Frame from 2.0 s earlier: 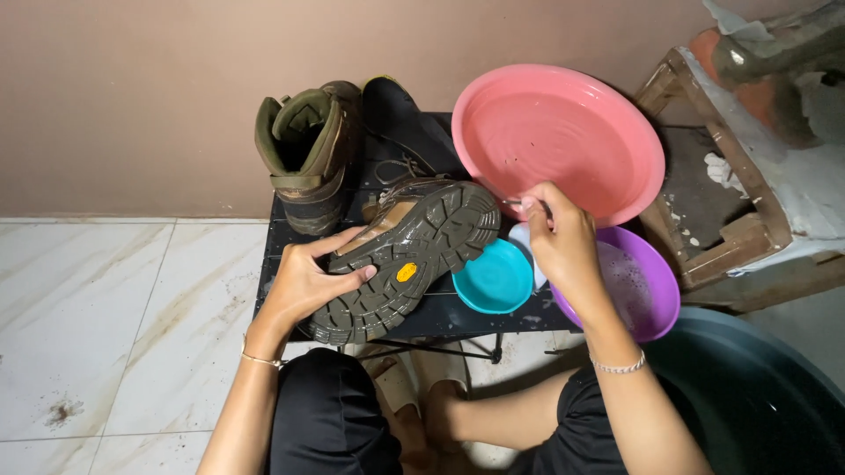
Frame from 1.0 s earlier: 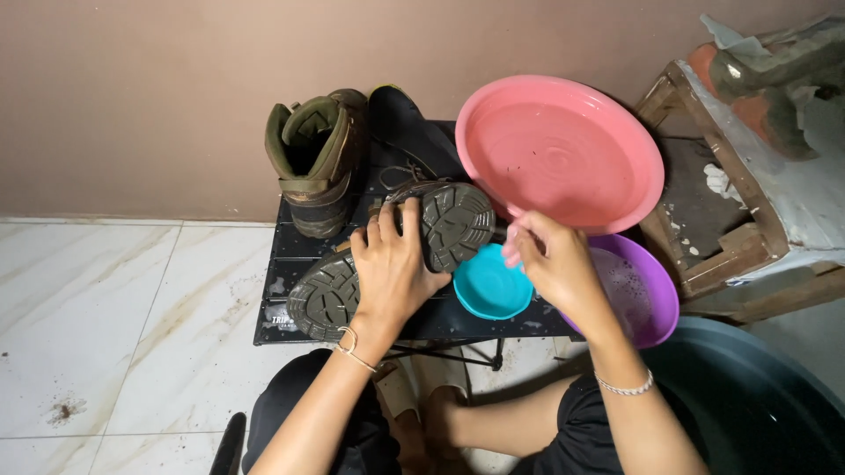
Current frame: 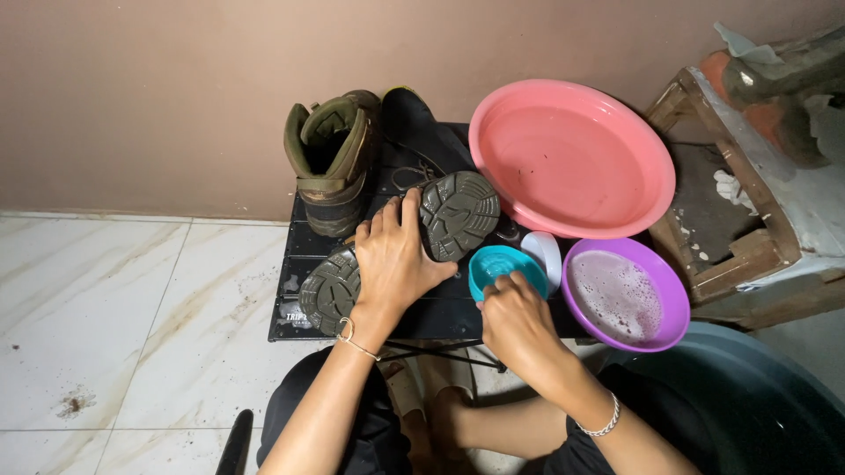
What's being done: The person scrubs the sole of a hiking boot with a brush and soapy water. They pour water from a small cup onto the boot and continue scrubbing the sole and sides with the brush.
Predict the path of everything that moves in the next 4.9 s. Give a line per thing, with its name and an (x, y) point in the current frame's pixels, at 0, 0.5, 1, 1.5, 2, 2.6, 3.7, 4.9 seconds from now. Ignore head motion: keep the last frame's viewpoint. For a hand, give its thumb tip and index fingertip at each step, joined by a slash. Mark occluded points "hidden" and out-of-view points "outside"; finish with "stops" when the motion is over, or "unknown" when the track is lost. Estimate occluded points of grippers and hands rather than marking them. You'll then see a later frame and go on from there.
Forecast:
brown hiking boot with yellow sole logo: (399, 252) (402, 254) (406, 259) (406, 257) (407, 258) (407, 259) (409, 264) (412, 267)
small teal plastic cup: (507, 276) (591, 187) (555, 185) (598, 119) stops
left hand: (446, 265)/(413, 191) (447, 273)/(422, 197) (448, 279)/(429, 204) (451, 277)/(429, 203) (447, 280)/(433, 205) (448, 278)/(434, 204) (448, 287)/(441, 216) (452, 293)/(449, 219)
right hand: (481, 310)/(493, 306) (556, 215)/(574, 213) (576, 229)/(558, 219) (503, 261)/(510, 269) (483, 262)/(493, 269) (498, 261)/(505, 268) (514, 238)/(524, 253) (492, 283)/(486, 269)

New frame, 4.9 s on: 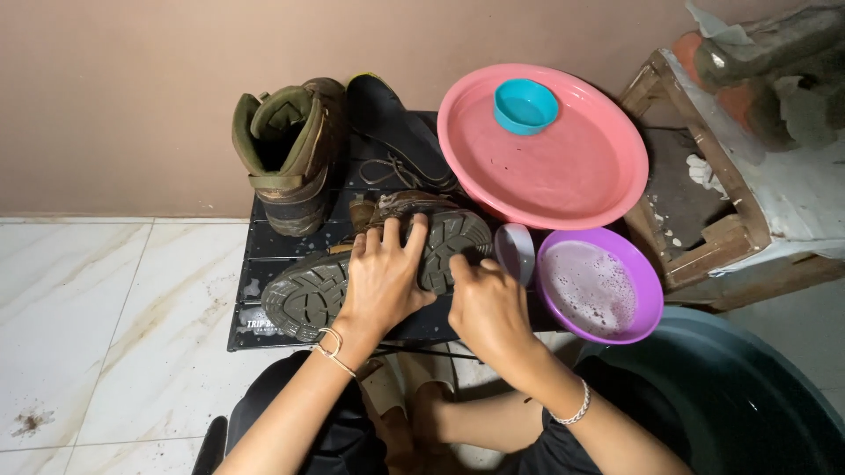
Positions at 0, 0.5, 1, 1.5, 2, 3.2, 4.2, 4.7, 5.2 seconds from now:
brown hiking boot with yellow sole logo: (379, 269) (379, 266) (376, 266) (377, 264) (375, 263) (373, 262) (367, 254) stops
thin metal pick: hidden hidden hidden (489, 239) hidden (481, 250) (439, 264) stops
left hand: (423, 294)/(415, 217) (419, 290)/(411, 217) (421, 286)/(409, 215) (416, 287)/(412, 216) (415, 287)/(411, 214) (429, 282)/(400, 204) (426, 274)/(389, 193) stops
right hand: (462, 284)/(456, 269) (498, 241)/(499, 246) (494, 231)/(502, 246) (498, 239)/(506, 249) (471, 251)/(475, 256) (490, 254)/(496, 262) (445, 270)/(452, 282) stops

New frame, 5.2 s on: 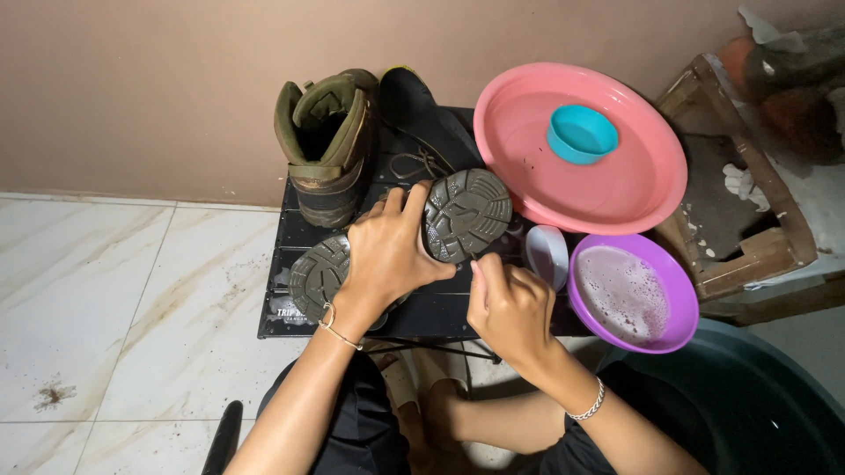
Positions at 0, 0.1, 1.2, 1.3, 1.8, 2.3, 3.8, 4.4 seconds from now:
brown hiking boot with yellow sole logo: (400, 245) (399, 246) (398, 243) (397, 241) (401, 239) (403, 231) (402, 238) (416, 278)
thin metal pick: (471, 257) (470, 258) (472, 252) (471, 252) (468, 248) (461, 239) hidden hidden
left hand: (458, 268)/(424, 184) (458, 267)/(425, 184) (455, 266)/(421, 185) (455, 264)/(420, 182) (451, 264)/(422, 179) (441, 253)/(412, 176) (442, 275)/(415, 171) (438, 340)/(413, 231)
right hand: (476, 263)/(483, 279) (474, 266)/(483, 275) (478, 260)/(482, 271) (473, 259)/(479, 271) (481, 257)/(485, 267) (472, 246)/(473, 254) (498, 279)/(507, 262) (544, 268)/(549, 239)

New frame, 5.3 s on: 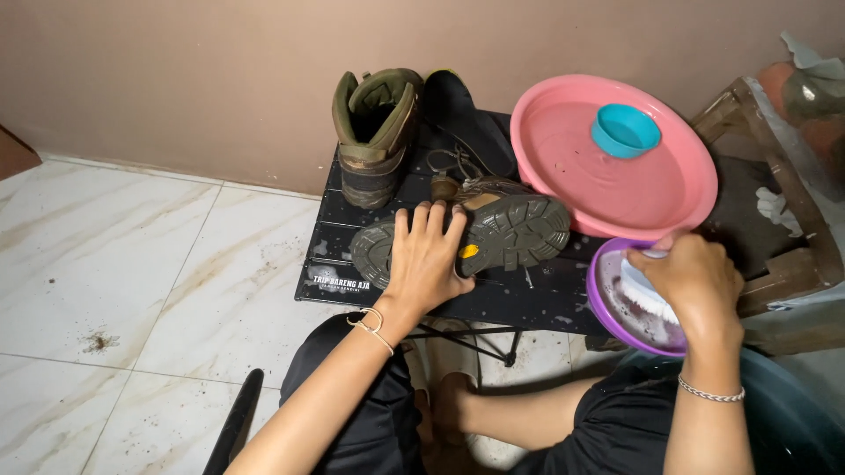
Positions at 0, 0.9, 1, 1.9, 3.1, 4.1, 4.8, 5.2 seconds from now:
white scrub brush: (651, 282) (504, 277) (537, 273) (572, 255) stops
left hand: (469, 282)/(457, 213) (443, 291)/(456, 206) (442, 285)/(451, 201) (441, 285)/(449, 201) (445, 296)/(463, 221) (447, 300)/(469, 227) stops
right hand: (627, 253)/(663, 261) (474, 277)/(505, 272) (510, 271)/(539, 272) (529, 281)/(541, 269) (479, 266)/(483, 277) (498, 277)/(513, 302) (499, 272)/(498, 282) (491, 282)/(497, 294)

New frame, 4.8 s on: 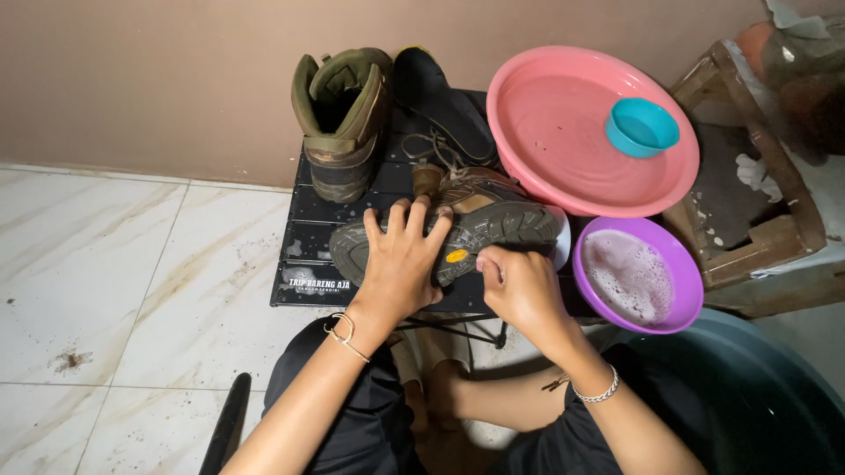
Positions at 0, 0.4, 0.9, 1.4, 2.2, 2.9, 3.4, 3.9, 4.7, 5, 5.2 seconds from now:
white scrub brush: (561, 240) (561, 240) (561, 240) (561, 240) (561, 240) (561, 240) (561, 240) (561, 240) (604, 258) (635, 272) (614, 269)
thin metal pick: hidden hidden hidden hidden hidden hidden hidden (531, 247) (510, 277) stops
left hand: (430, 296)/(445, 217) (433, 298)/(450, 220) (432, 298)/(447, 218) (432, 297)/(447, 217) (429, 293)/(443, 213) (431, 297)/(444, 214) (429, 294)/(442, 211) (425, 280)/(430, 197) (411, 300)/(424, 202) (407, 295)/(414, 206) (411, 298)/(414, 206)
right hand: (484, 263)/(483, 274) (475, 274)/(483, 286) (469, 275)/(472, 290) (464, 274)/(459, 281) (452, 271)/(445, 278) (472, 271)/(475, 273) (475, 276)/(481, 286) (523, 254)/(537, 251) (616, 238)/(618, 217) (627, 255)/(638, 245) (589, 258)/(605, 246)

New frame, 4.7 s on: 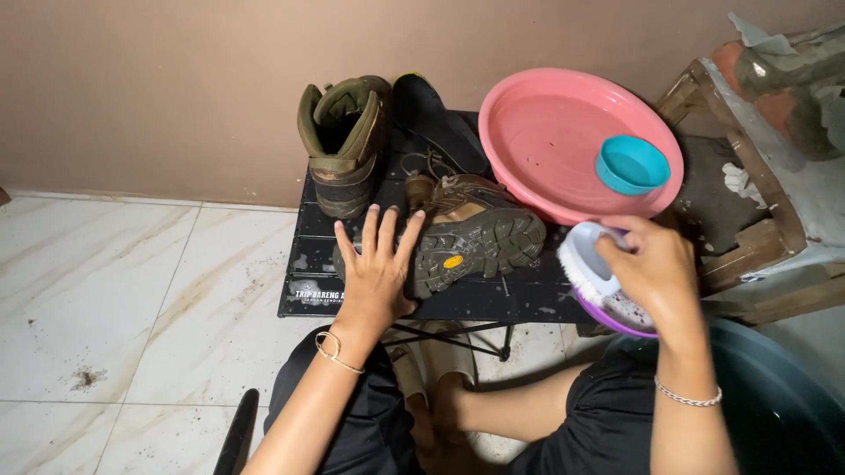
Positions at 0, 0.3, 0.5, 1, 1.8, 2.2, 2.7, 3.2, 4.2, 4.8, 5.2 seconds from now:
white scrub brush: (590, 261) (624, 275) (605, 274) (600, 252) (487, 253) (481, 255) (451, 288) (477, 240) (413, 245) (418, 289) (421, 272)
left hand: (412, 308)/(420, 214) (407, 303)/(410, 218) (411, 305)/(410, 218) (415, 309)/(410, 222) (414, 311)/(412, 222) (413, 312)/(412, 223) (410, 310)/(413, 223) (417, 302)/(402, 218) (410, 290)/(397, 222) (405, 287)/(396, 225) (399, 292)/(390, 229)
right hand: (601, 242)/(603, 223) (616, 259)/(627, 250) (581, 264)/(597, 252) (582, 253)/(607, 236) (465, 260)/(496, 239) (459, 260)/(489, 252) (430, 294)/(443, 276) (460, 243)/(481, 235) (405, 246)/(421, 234) (415, 298)/(428, 275) (414, 274)/(435, 261)

